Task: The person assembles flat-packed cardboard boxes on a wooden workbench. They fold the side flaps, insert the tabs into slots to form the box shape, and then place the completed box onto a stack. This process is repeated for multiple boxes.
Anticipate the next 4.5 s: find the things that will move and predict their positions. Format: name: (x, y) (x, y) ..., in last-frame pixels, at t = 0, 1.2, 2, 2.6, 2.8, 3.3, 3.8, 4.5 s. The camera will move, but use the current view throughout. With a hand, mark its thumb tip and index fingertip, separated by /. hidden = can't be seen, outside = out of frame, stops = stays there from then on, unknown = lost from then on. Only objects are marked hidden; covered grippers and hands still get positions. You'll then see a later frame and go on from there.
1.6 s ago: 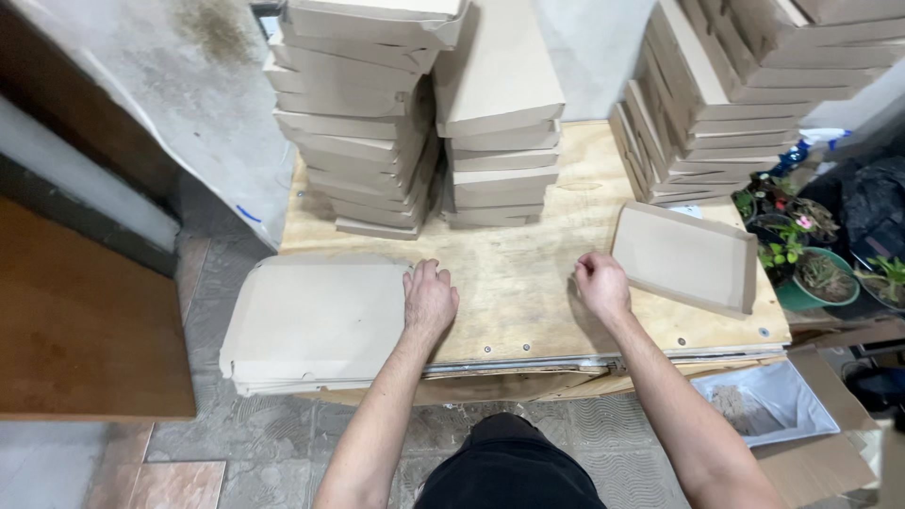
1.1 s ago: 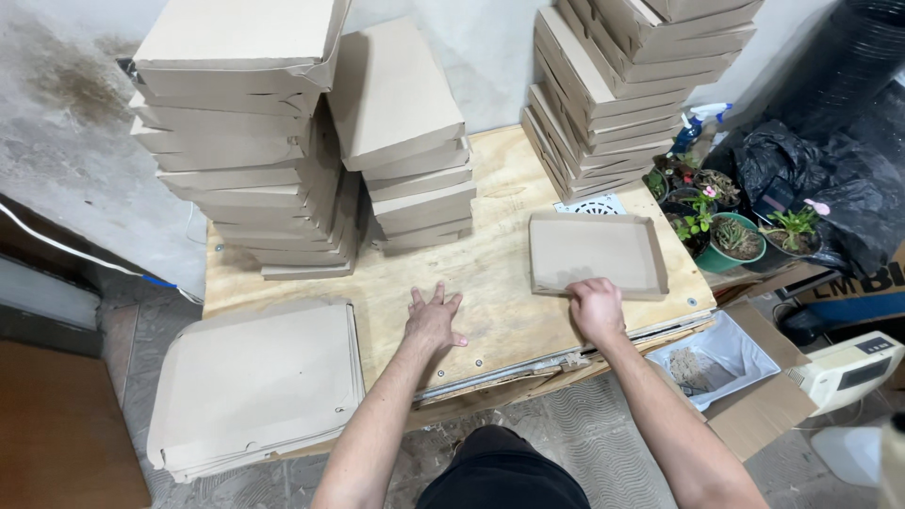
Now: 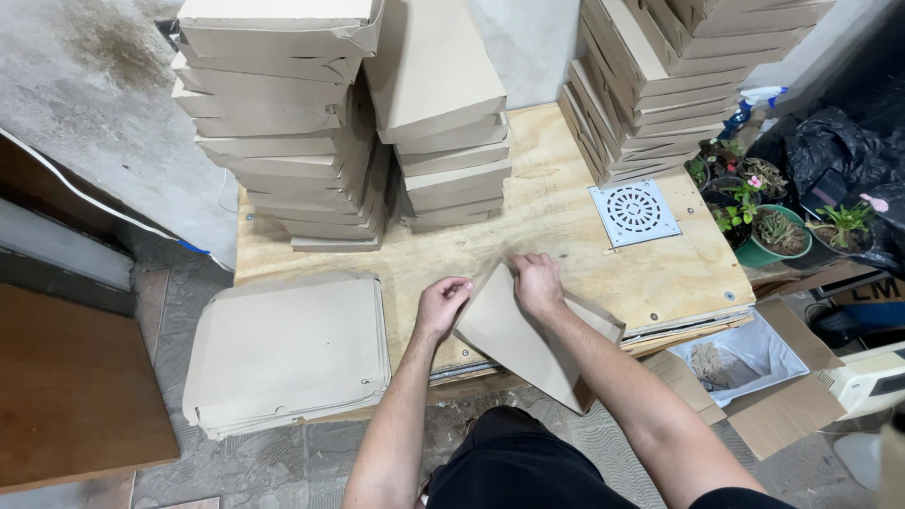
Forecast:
shallow brown cardboard box half: (534, 332) (537, 329) (500, 344) (498, 353) (497, 354) (496, 353) (524, 305) (527, 324)
right hand: (518, 274)/(508, 260) (502, 241)/(512, 252) (520, 280)/(519, 269) (495, 281)/(480, 266) (493, 283)/(478, 269) (487, 280)/(480, 268) (570, 258)/(570, 239) (515, 277)/(514, 268)

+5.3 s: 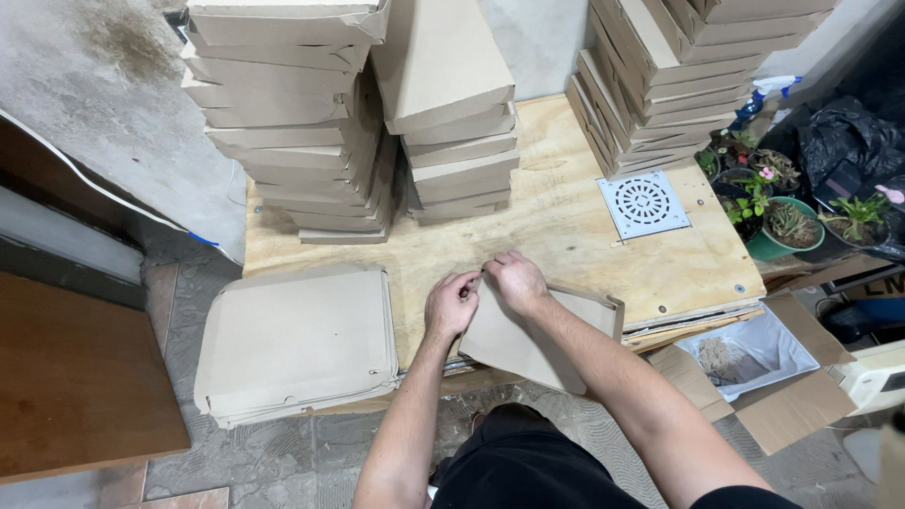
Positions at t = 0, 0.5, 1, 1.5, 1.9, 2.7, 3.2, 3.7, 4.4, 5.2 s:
shallow brown cardboard box half: (537, 329) (537, 330) (534, 338) (533, 340) (529, 344) (517, 314) (510, 351) (504, 356) (500, 359) (546, 284)
left hand: (475, 291)/(479, 274) (480, 292)/(486, 278) (477, 294)/(481, 280) (473, 292)/(476, 279) (474, 293)/(481, 282) (471, 281)/(455, 264) (477, 298)/(482, 278) (476, 298)/(487, 277) (473, 299)/(486, 282) (458, 265)/(471, 269)
right hand: (489, 277)/(490, 274) (486, 279)/(489, 276) (488, 279)/(486, 273) (483, 285)/(486, 285) (491, 279)/(488, 275) (561, 249)/(558, 246) (507, 269)/(497, 261) (495, 271)/(489, 268) (488, 270)/(491, 270) (584, 212)/(585, 208)

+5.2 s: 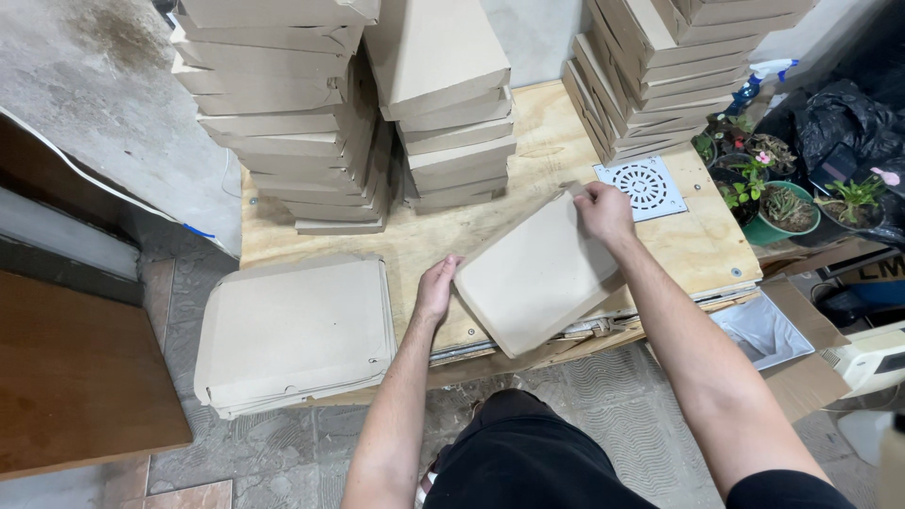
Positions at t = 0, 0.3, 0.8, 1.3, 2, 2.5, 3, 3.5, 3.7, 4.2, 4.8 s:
shallow brown cardboard box half: (540, 271) (545, 268) (528, 330) (536, 287) (495, 265) (502, 285) stops
left hand: (452, 254)/(466, 257) (469, 265)/(463, 254) (476, 279)/(479, 273) (460, 259)/(458, 261) (450, 278)/(432, 248) (448, 299)/(444, 260) (488, 273)/(463, 248) (491, 282)/(465, 255) (499, 291)/(474, 260) (511, 299)/(488, 265) (512, 298)/(479, 268)
right hand: (578, 198)/(579, 194) (592, 197)/(595, 195) (532, 242)/(526, 227) (543, 241)/(541, 236) (528, 304)/(504, 295) (521, 276)/(533, 249) (508, 276)/(520, 242) (507, 278)/(520, 243) (509, 277)/(522, 243) (509, 284)/(518, 249) (544, 271)/(555, 249)

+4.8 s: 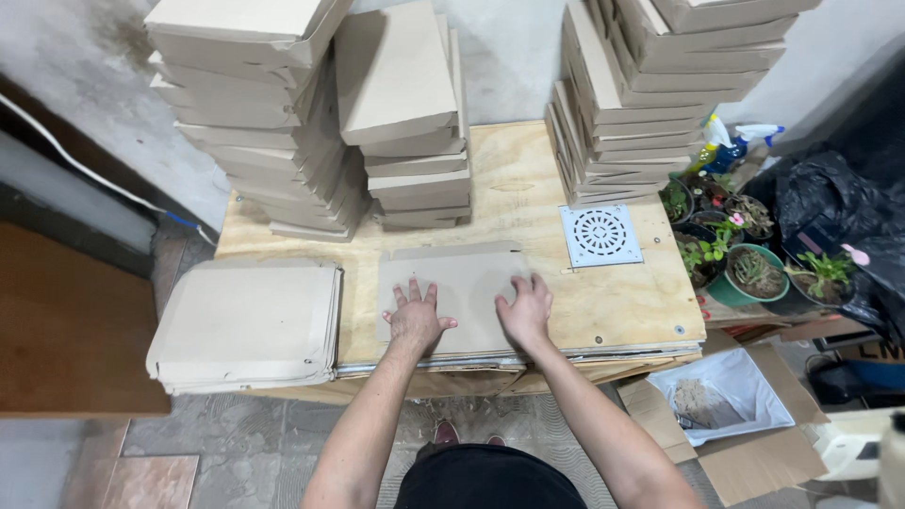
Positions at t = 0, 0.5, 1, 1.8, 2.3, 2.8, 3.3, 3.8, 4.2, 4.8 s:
shallow brown cardboard box half: (455, 300) (455, 289) (332, 274) (249, 316) (245, 320) (253, 319) stops
left hand: (457, 319)/(434, 286) (455, 320)/(430, 291) (365, 293)/(353, 265) (292, 323)/(302, 293) (316, 307)/(314, 281) (317, 304)/(310, 282) (352, 304)/(332, 272) (416, 247)/(396, 217) (375, 172)/(334, 141) (373, 146)/(344, 133)
right hand: (498, 298)/(513, 279) (516, 295)/(510, 277) (406, 277)/(410, 255) (309, 319)/(341, 317) (306, 352)/(327, 329) (318, 372)/(314, 344) (429, 304)/(429, 299) (469, 203)/(473, 187) (439, 139)/(477, 118) (467, 109)/(510, 97)

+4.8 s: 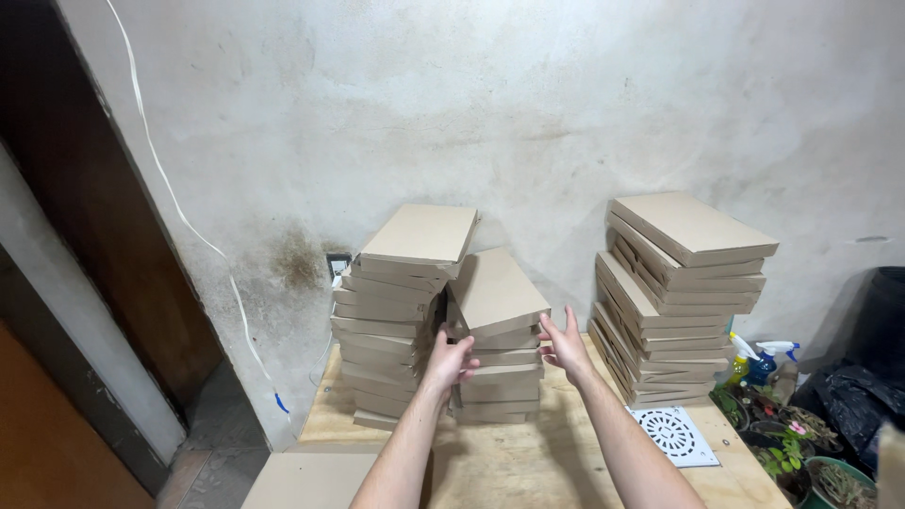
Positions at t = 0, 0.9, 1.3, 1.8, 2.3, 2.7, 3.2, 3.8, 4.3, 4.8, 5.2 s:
brown cardboard box lid: (496, 291) (535, 430) (549, 471) (551, 470) (524, 435) (519, 463) (531, 497) outside stops
brown cardboard box base: hidden hidden hidden (639, 458) (686, 469) (685, 481) (697, 473) stops
left hand: (471, 338)/(442, 331) (500, 443)/(484, 440) (516, 490)/(505, 482) (519, 472)/(509, 467) (514, 458)/(508, 455) outside/(530, 505) outside outside/(536, 489) (558, 500)/(555, 459) (557, 507)/(558, 471) (556, 505)/(559, 474)
right hand: (541, 313)/(568, 309) (571, 433)/(581, 434) (586, 478)/(595, 482) (614, 489)/(624, 481) (662, 484)/(703, 487) outside/(610, 507) (598, 495)/(605, 486) (575, 500)/(594, 486) (567, 484)/(568, 465) (563, 493)/(560, 467) (565, 492)/(562, 467)

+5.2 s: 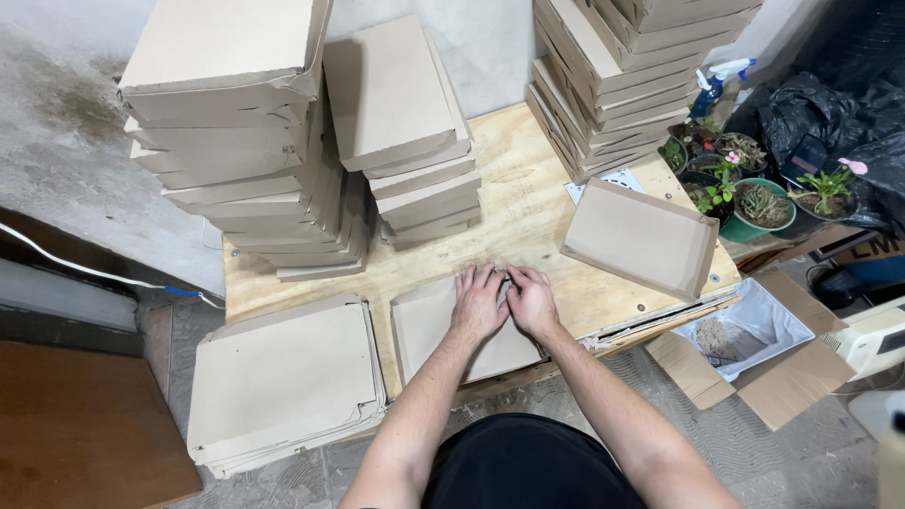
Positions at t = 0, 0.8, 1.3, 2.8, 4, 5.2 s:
brown cardboard box lid: (467, 329) (466, 332) (468, 333) (493, 330) (492, 355) (484, 349)
left hand: (505, 306)/(504, 276) (501, 304)/(499, 268) (504, 302)/(503, 271) (449, 294)/(436, 276) (482, 303)/(491, 282) (486, 303)/(493, 287)
right hand: (511, 288)/(506, 265) (507, 297)/(503, 271) (512, 293)/(511, 266) (531, 266)/(526, 258) (506, 280)/(503, 269) (522, 284)/(521, 275)

